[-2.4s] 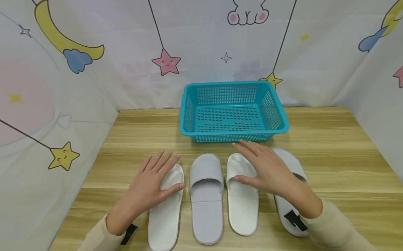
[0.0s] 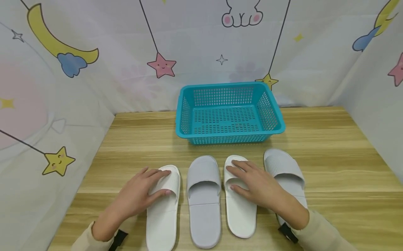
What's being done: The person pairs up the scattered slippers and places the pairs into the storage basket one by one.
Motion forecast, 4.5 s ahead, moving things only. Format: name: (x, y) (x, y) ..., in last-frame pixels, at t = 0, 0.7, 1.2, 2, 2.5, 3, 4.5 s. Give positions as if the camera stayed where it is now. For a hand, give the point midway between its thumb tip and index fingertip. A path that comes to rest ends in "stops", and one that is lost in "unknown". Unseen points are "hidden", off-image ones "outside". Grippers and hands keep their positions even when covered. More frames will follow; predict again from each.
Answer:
white slipper: (162, 209) (162, 206) (162, 206) (162, 206) (163, 202) (167, 203) (181, 184)
left hand: (168, 181) (164, 179) (156, 189) (153, 185) (154, 185) (157, 192) (165, 181)
right hand: (226, 176) (227, 175) (227, 175) (226, 175) (227, 170) (241, 171) (238, 178)

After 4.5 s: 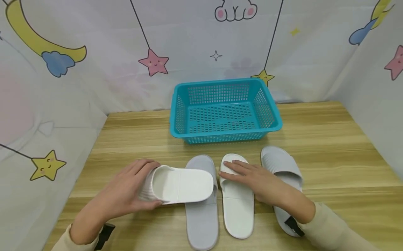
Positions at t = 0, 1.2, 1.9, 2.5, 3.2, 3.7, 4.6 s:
white slipper: (176, 185) (181, 178) (182, 175) (183, 177) (183, 179) (190, 179) (193, 179)
white slipper: (238, 197) (238, 195) (237, 199) (226, 187) (223, 175) (219, 175) (218, 176)
left hand: (159, 183) (163, 177) (165, 175) (168, 176) (177, 177) (182, 177) (188, 174)

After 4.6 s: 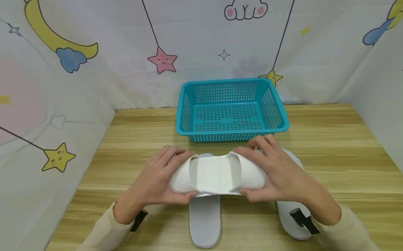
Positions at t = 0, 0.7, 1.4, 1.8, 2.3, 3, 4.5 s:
white slipper: (198, 176) (204, 178) (217, 177) (219, 174) (223, 172) (236, 168) (242, 158)
white slipper: (222, 174) (221, 176) (228, 176) (231, 173) (235, 170) (248, 167) (254, 156)
left hand: (192, 172) (198, 174) (214, 173) (216, 169) (207, 155) (194, 140) (198, 146)
right hand: (234, 171) (230, 172) (226, 175) (230, 170) (234, 169) (250, 166) (258, 154)

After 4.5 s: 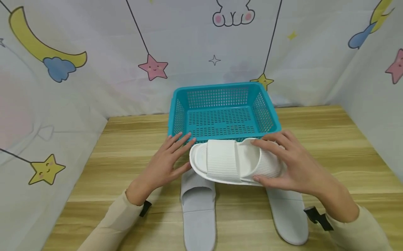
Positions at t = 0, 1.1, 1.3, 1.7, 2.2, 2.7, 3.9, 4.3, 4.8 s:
white slipper: (233, 163) (224, 135) (222, 130) (217, 124) (214, 115) (220, 112) (215, 109) stops
white slipper: (245, 161) (236, 133) (234, 129) (228, 123) (225, 113) (229, 111) (222, 108) stops
right hand: (249, 160) (242, 132) (240, 128) (233, 120) (229, 112) (231, 109) (223, 105) stops

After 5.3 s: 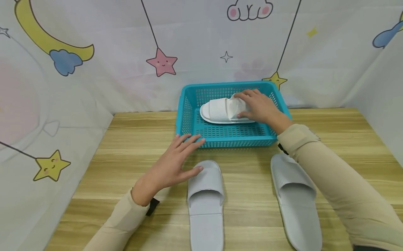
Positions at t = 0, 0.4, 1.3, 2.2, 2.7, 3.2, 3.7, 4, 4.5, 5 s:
left hand: (200, 153) (199, 154) (199, 154) (199, 152) (199, 156) (208, 186) (213, 194) (212, 191) (212, 190) (206, 186)
right hand: (232, 107) (233, 109) (234, 111) (237, 113) (242, 113) (252, 121) (254, 126) stops

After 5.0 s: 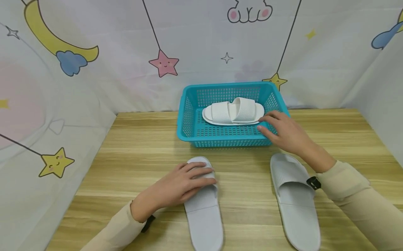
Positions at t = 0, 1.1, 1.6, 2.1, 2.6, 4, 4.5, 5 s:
gray slipper: (203, 205) (190, 194) stops
left hand: (206, 184) (177, 171) (179, 175) (180, 188) stops
right hand: (254, 126) (255, 126) (256, 126) (257, 126) (257, 126) (268, 128) (278, 150) (277, 173)

